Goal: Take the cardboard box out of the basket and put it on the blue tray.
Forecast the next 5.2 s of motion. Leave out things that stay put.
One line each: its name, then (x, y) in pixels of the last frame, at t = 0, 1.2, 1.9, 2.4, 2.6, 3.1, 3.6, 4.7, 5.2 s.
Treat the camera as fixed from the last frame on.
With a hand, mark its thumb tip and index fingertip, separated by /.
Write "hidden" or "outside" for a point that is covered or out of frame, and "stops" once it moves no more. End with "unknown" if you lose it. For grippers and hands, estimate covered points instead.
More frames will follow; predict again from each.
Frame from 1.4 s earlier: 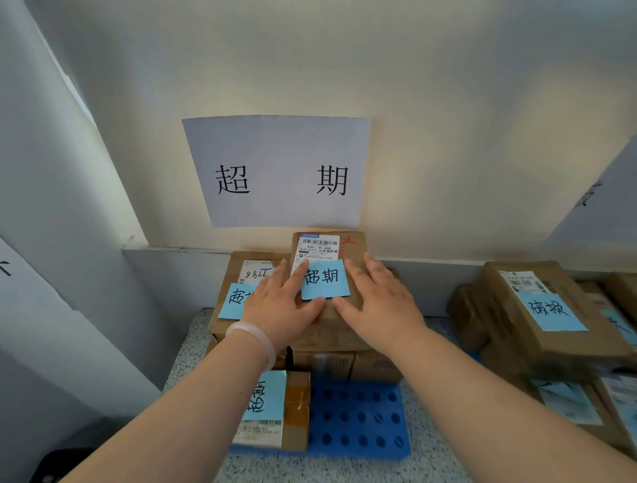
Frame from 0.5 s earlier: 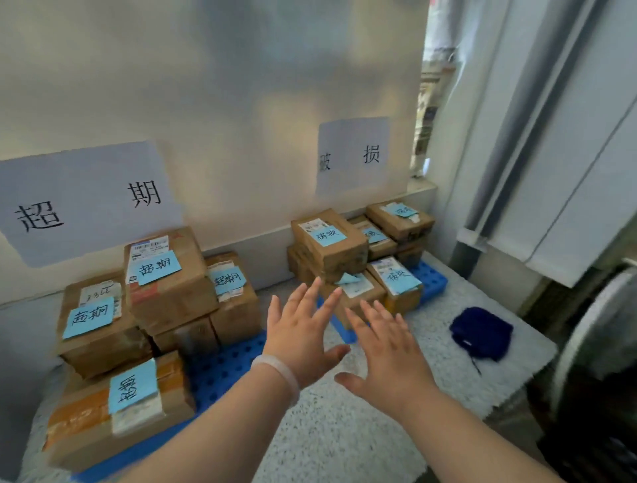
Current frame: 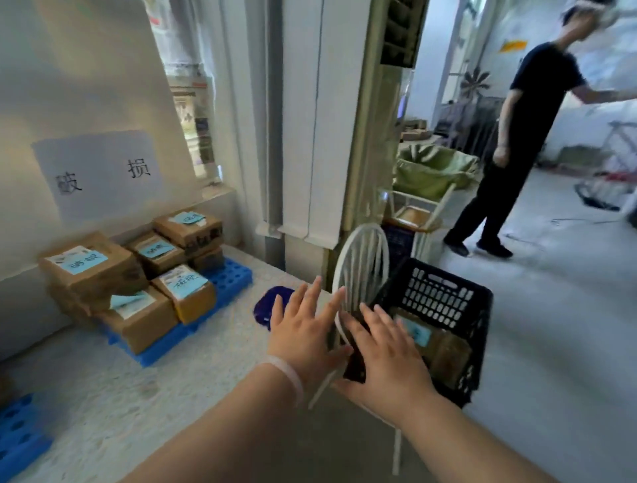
small cardboard box with blue 破损 note: (450, 359) (450, 359) (458, 348) (452, 359) (449, 355) (447, 319) (455, 272) (461, 267) (458, 267)
left hand: (353, 339)/(343, 280) (428, 312)/(423, 283) (456, 353)/(456, 332) (451, 350)/(445, 335) (458, 345)/(445, 331) (459, 302)/(436, 287) (457, 254)/(443, 242) (458, 234)/(444, 224) (470, 261)/(465, 234)
right hand: (329, 371)/(345, 301) (444, 323)/(466, 300) (450, 327)/(463, 325) (456, 342)/(458, 346) (455, 341)/(454, 345) (462, 298)/(460, 305) (471, 256)/(468, 255) (475, 250)/(481, 247) (475, 253)/(485, 251)

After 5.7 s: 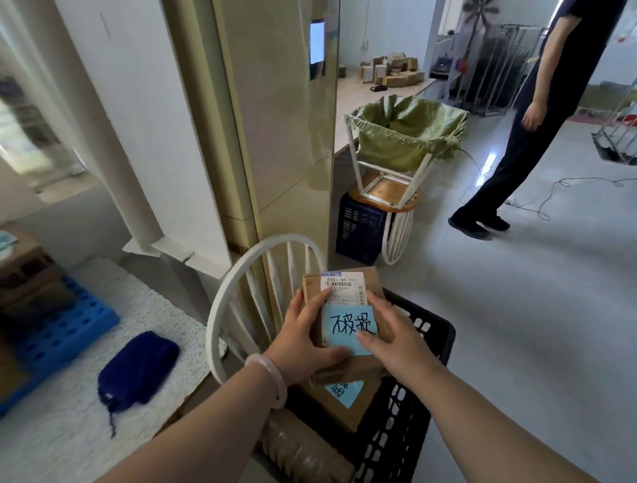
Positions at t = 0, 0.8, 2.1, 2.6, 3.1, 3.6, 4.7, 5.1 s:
small cardboard box with blue 破损 note: (345, 324) (112, 387) outside outside outside outside stops
left hand: (349, 349)/(332, 286) (82, 449)/(36, 374) outside outside outside outside (122, 446)/(119, 365) (259, 423)/(260, 354)
right hand: (354, 330)/(366, 288) (86, 433)/(88, 361) outside outside outside outside (115, 468)/(147, 382) (277, 441)/(311, 378)

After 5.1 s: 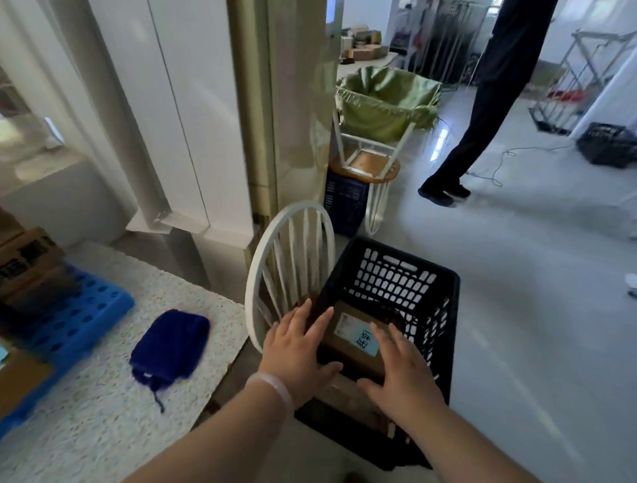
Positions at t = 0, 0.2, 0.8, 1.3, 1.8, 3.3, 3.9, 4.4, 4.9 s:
cardboard box with blue 超期 note and QR label: (356, 339) (356, 339) (358, 329) (360, 335) (377, 309) hidden hidden hidden hidden
left hand: (341, 358)/(331, 300) (364, 344)/(348, 296) (374, 352)/(343, 326) (382, 350)/(349, 319) (392, 328)/(365, 287) unknown
right hand: (356, 372)/(375, 317) (384, 357)/(398, 311) (373, 329)/(368, 298) (375, 346)/(367, 309) (389, 325)/(388, 287) unknown

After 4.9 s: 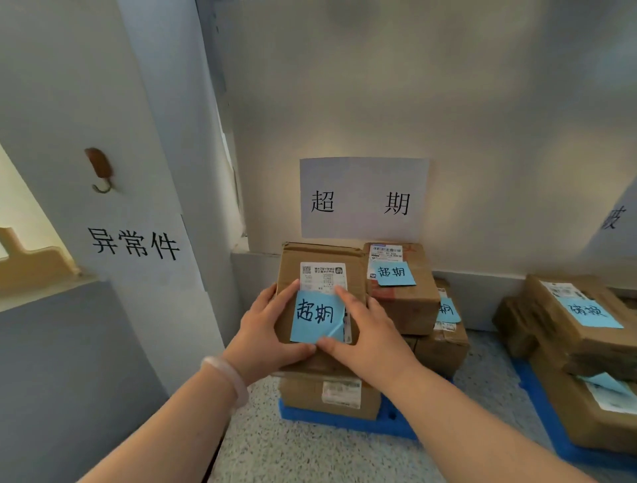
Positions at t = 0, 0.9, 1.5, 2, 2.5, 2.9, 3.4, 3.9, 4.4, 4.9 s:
cardboard box with blue 超期 note and QR label: (320, 309) (333, 267) (333, 264) (330, 260) (330, 260) (330, 260) hidden hidden hidden hidden
left hand: (319, 347)/(300, 278) (325, 267)/(312, 236) (329, 265)/(314, 234) (333, 278)/(318, 235) (463, 382)/(465, 308) outside unknown
right hand: (316, 338)/(339, 280) (330, 259)/(344, 239) (336, 257)/(347, 237) (335, 294)/(354, 247) (439, 399)/(471, 334) outside unknown

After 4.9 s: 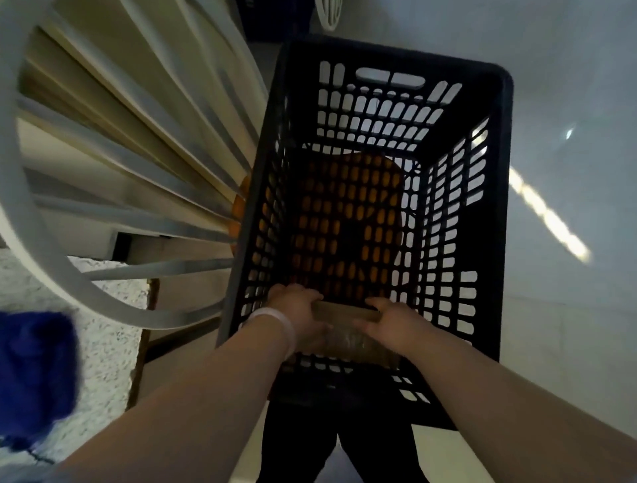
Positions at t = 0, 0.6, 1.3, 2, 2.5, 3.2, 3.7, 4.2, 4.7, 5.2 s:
taped cardboard box with blue 超期 note and small number sticker: (346, 334) (353, 279) (473, 142) (532, 7) (616, 106) outside hidden hidden hidden hidden
left hand: (332, 321)/(320, 292) (347, 274)/(337, 232) (373, 96)/(331, 61) (415, 2)/outside (401, 27)/outside unknown
right hand: (351, 320)/(366, 295) (376, 327)/(385, 243) (467, 261)/(538, 106) (630, 52)/outside outside outside (277, 152)/outside unknown

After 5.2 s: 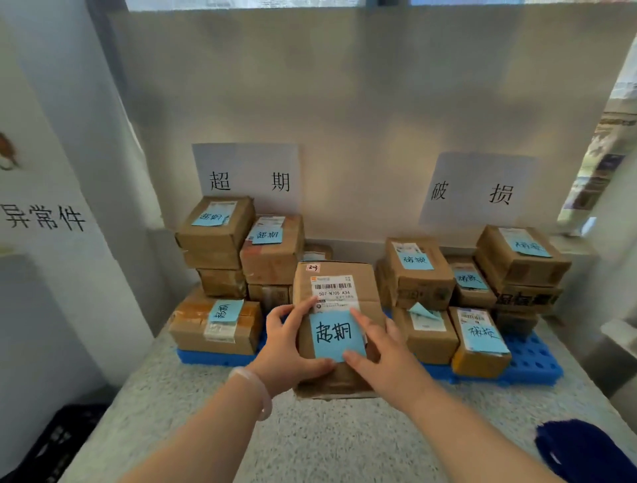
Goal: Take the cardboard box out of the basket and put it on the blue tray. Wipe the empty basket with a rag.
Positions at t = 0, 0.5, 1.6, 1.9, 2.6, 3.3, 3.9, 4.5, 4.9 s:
taped cardboard box with blue 超期 note and small number sticker: (336, 327) (298, 243) (267, 209) (267, 209) (255, 206) hidden hidden hidden hidden
left hand: (335, 359)/(316, 297) (302, 272)/(275, 226) (260, 218)/(251, 201) (260, 217)/(251, 200) (300, 249)/(296, 210) outside unknown
right hand: (341, 350)/(349, 304) (301, 256)/(309, 224) (270, 217)/(282, 200) (269, 216)/(281, 201) (289, 273)/(310, 233) outside unknown

